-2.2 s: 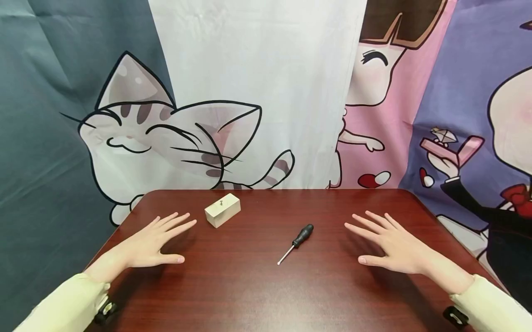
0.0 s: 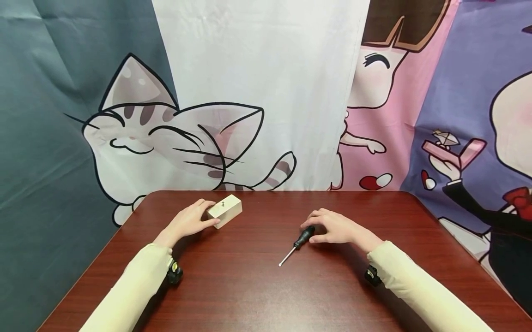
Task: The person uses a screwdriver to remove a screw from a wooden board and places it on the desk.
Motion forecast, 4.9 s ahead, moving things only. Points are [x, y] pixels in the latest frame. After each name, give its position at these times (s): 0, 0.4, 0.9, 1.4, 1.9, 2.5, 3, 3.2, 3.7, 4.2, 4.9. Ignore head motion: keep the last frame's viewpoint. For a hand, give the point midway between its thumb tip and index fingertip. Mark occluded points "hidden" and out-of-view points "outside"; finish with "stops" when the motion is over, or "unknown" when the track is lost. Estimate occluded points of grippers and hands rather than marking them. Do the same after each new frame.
light wooden block: [224, 211] [225, 211] [225, 211] [228, 212] [236, 215] [240, 217] [245, 219] [248, 221] [256, 225] [262, 229] [273, 235]
black-handled screwdriver: [299, 243] [300, 243] [300, 244] [299, 240] [303, 225] [304, 219] [305, 219] [305, 219] [305, 217] [305, 215] [299, 212]
small metal screw: [224, 204] [223, 204] [224, 204] [226, 205] [235, 208] [239, 210] [243, 211] [247, 213] [254, 218] [260, 221] [272, 227]
left hand: [216, 213] [216, 214] [216, 214] [217, 215] [225, 217] [227, 218] [231, 219] [233, 221] [243, 226] [249, 228] [260, 233]
right hand: [305, 236] [306, 238] [308, 241] [308, 236] [310, 220] [309, 210] [310, 204] [309, 204] [310, 201] [309, 199] [305, 196]

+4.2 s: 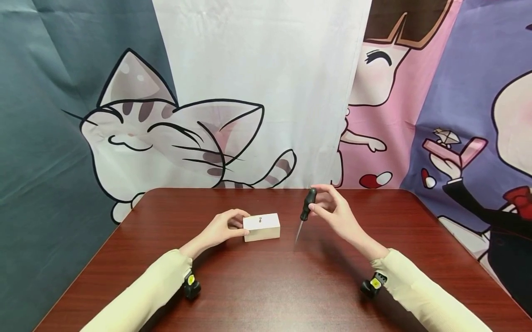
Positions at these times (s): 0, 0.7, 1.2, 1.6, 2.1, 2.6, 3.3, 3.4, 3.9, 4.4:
light wooden block: [262, 227] [273, 233] [275, 235] [280, 239] [287, 248] [287, 251] stops
black-handled screwdriver: [305, 214] [299, 211] [299, 206] [299, 206] [300, 210] [299, 215] [297, 217] stops
small metal screw: [260, 219] [272, 226] [274, 227] [280, 232] [286, 239] [285, 243] stops
left hand: [249, 227] [260, 231] [262, 233] [267, 238] [273, 245] [272, 249] stops
right hand: [310, 198] [306, 194] [308, 191] [309, 190] [309, 193] [307, 198] [303, 201] [303, 202] [298, 200] [295, 201]

